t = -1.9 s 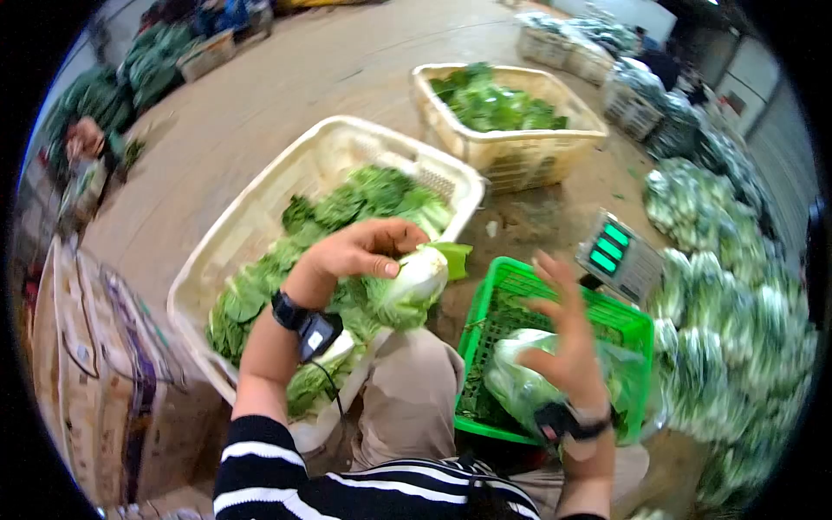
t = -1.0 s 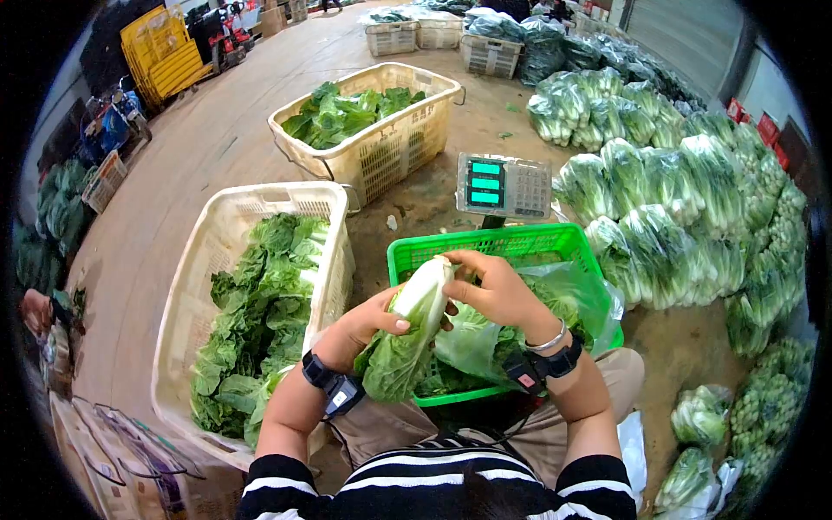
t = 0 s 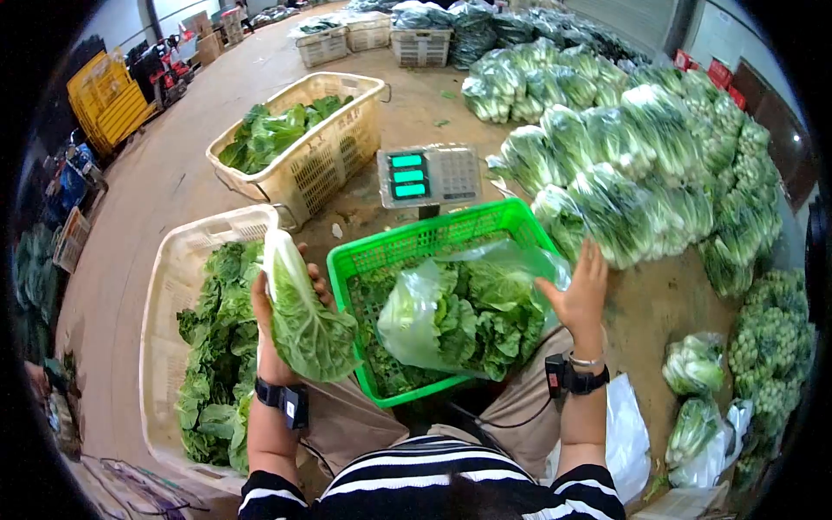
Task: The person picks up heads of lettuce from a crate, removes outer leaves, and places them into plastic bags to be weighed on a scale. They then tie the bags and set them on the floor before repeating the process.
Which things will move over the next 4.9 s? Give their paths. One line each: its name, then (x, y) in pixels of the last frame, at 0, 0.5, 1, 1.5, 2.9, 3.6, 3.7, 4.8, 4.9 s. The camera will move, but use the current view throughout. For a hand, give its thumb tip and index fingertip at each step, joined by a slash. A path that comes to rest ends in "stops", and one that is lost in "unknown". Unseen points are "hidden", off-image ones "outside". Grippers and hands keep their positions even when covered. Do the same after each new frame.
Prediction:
pale green lettuce head: (303, 312) (521, 306) (537, 292) (524, 291) hidden hidden hidden hidden hidden
clear plastic bag of lettuce: (465, 312) (492, 317) (506, 313) (513, 302) (464, 305) (457, 302) (456, 303) (451, 314) (450, 315)
left hand: (263, 268)/(309, 248) (535, 315)/(528, 277) (562, 296)/(572, 279) (526, 295)/(519, 284) (548, 323)/(545, 310) (508, 303)/(503, 270) (508, 304)/(504, 273) (444, 261)/(427, 269) (448, 264)/(431, 270)
right hand: (566, 262)/(592, 244) (571, 250)/(562, 255) (606, 251)/(577, 258) (615, 248)/(580, 252) (596, 264)/(574, 269) (466, 285)/(471, 269) (468, 280)/(469, 268) (417, 304)/(431, 281) (415, 307)/(427, 284)

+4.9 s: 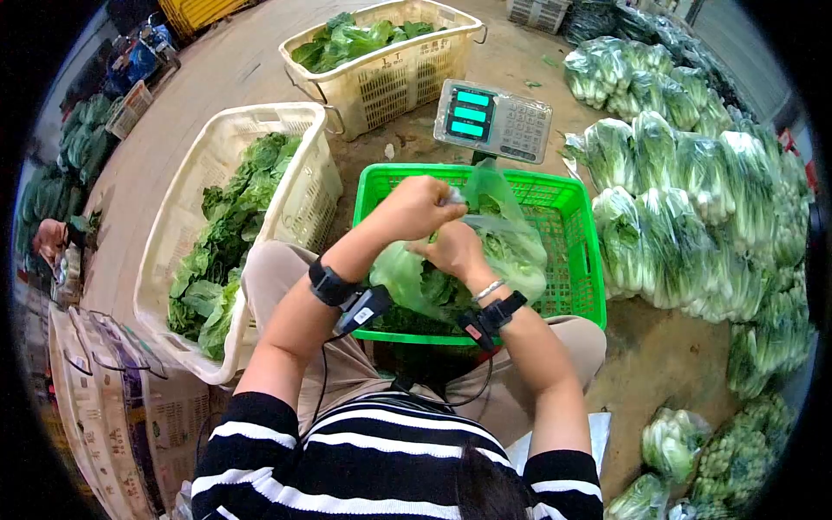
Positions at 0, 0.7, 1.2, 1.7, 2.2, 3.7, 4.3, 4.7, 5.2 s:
clear plastic bag of lettuce: (455, 264) (461, 257) (458, 270) (468, 259) (457, 259) (467, 257) (463, 256) (475, 258) (482, 258)
left hand: (458, 203)/(439, 204) (453, 225)/(476, 201) (482, 204)/(498, 194) (485, 213)/(480, 217) (492, 235)/(498, 219) (492, 213)/(485, 223) (455, 219)/(449, 237) (483, 207)/(487, 215) (489, 193)/(485, 218)
right hand: (418, 240)/(441, 221) (444, 227)/(448, 223) (456, 232)/(458, 223) (502, 190)/(497, 192) (481, 209)/(474, 204) (506, 197)/(499, 204) (499, 202)/(495, 208) (495, 200)/(493, 207) (487, 220)/(488, 218)

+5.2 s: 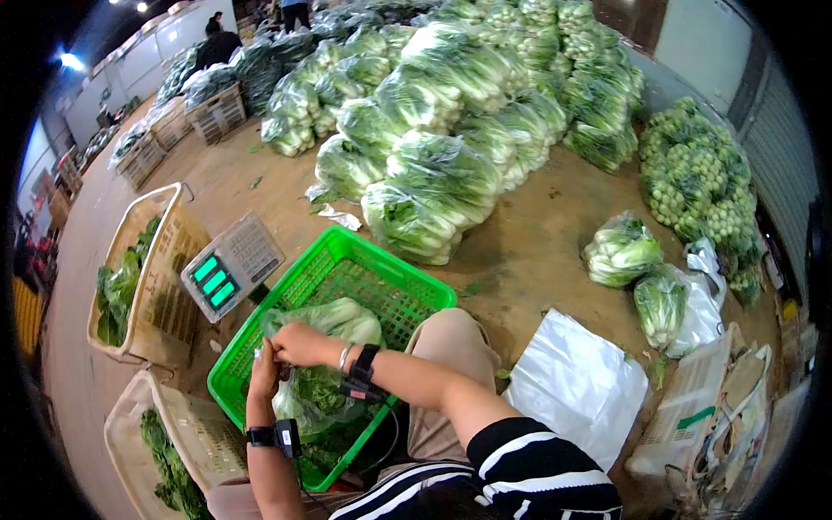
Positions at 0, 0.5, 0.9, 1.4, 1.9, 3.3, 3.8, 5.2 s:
clear plastic bag of lettuce: (321, 364) (320, 366) (317, 359) (313, 365) (316, 365) (606, 293) (608, 301) (608, 301)
stack of white plastic bags: (575, 387) (575, 387) (575, 387) (575, 387) (575, 387) (575, 387) (575, 387) (587, 417)
left hand: (264, 334)/(281, 349) (286, 361)/(284, 356) (281, 348)/(277, 349) (289, 377)/(279, 384) (274, 370)/(271, 385) (227, 395)/(233, 405) (239, 391)/(243, 402) (200, 444)/(202, 451)
right hand: (281, 351)/(283, 348) (287, 348)/(295, 346) (287, 348)/(298, 344) (286, 341)/(290, 342) (294, 367)/(303, 364) (628, 272)/(635, 267) (581, 400)/(600, 415) (571, 403)/(591, 393)

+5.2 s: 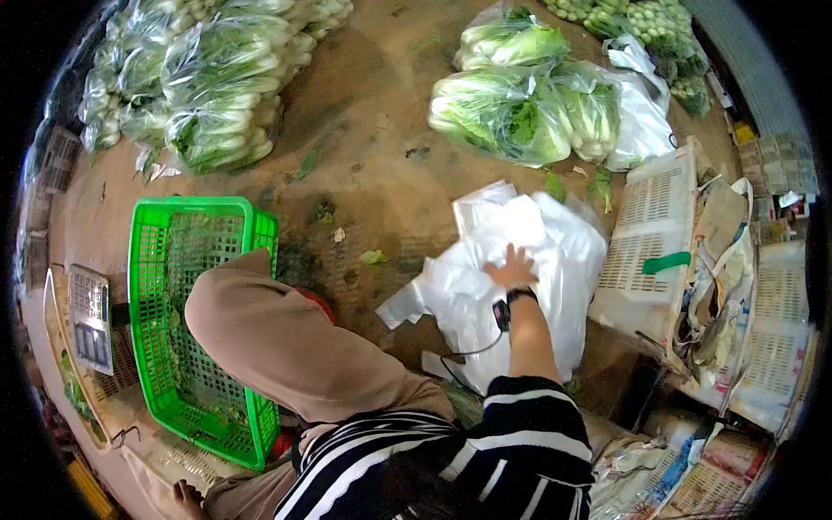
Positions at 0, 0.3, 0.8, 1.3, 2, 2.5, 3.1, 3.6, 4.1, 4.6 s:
thin translucent plastic bag: (484, 208) (484, 208) (494, 205) (515, 201) (537, 263) (502, 295) (510, 263) (448, 322) (43, 344) (150, 439)
stack of white plastic bags: (507, 286) (500, 316) (490, 356) stops
left hand: (178, 478)/(185, 481) (180, 473)/(187, 477) (186, 481)/(190, 482) (182, 472)/(187, 473) (184, 478)/(187, 475) (185, 476)/(187, 473) (175, 480)/(177, 476) (388, 345)/(392, 327) unknown
right hand: (486, 264)/(511, 243) (486, 298)/(506, 275) (449, 217)/(455, 201) (580, 218)/(577, 221) (524, 338)/(527, 334) (471, 368)/(478, 357) (502, 301)/(496, 293) (477, 362)/(482, 353) (299, 392)/(276, 362) (135, 469)/(123, 457)

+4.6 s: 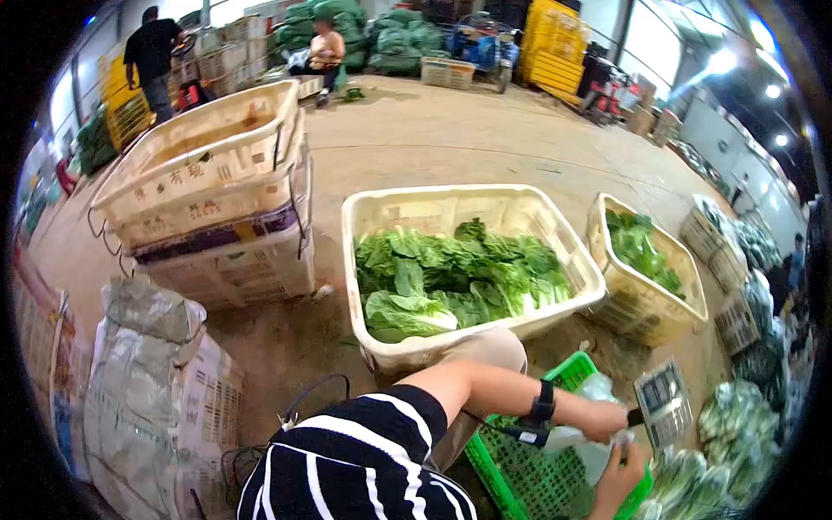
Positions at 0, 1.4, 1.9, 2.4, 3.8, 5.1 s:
thin translucent plastic bag: (591, 422) (574, 429) (562, 438) (621, 456) (586, 453) (556, 460)
left hand: (601, 421)/(599, 415) (614, 433)/(610, 422) (598, 436)/(601, 425) (583, 447)/(585, 443) (562, 423)/(566, 419) (564, 427)/(567, 422)
right hand: (614, 428)/(625, 427) (620, 433)/(615, 426) (613, 433)/(606, 424) (597, 449)/(598, 446) (594, 428)/(589, 427) (586, 430)/(564, 439)

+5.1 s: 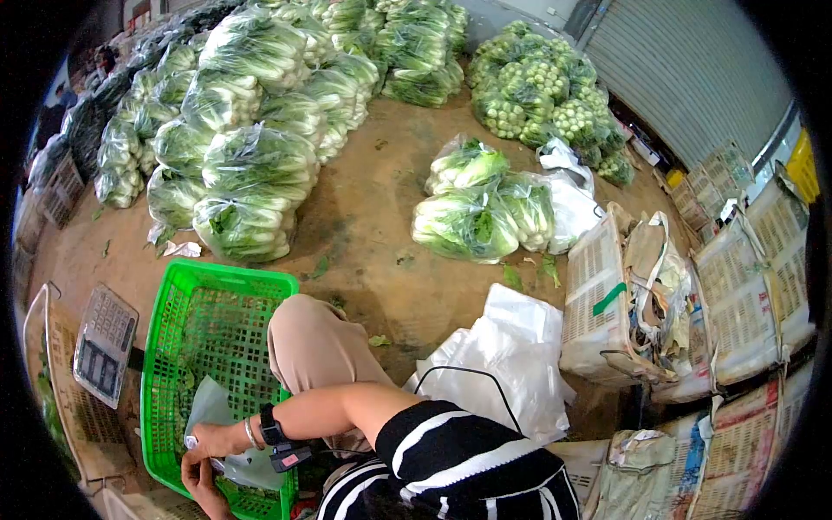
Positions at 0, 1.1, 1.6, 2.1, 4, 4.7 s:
thin translucent plastic bag: (227, 435) (210, 436) (208, 409) (182, 464) (234, 444) (216, 427)
left hand: (200, 454)/(194, 447) (177, 465)/(180, 460) (171, 465)/(180, 452) outside/(142, 519) (245, 470)/(210, 429) (219, 424)/(205, 413)
right hand: (183, 456)/(207, 456) (204, 452)/(204, 450) (200, 451)/(196, 438) (228, 355)/(231, 334) (244, 396)/(218, 368) (251, 407)/(214, 403)

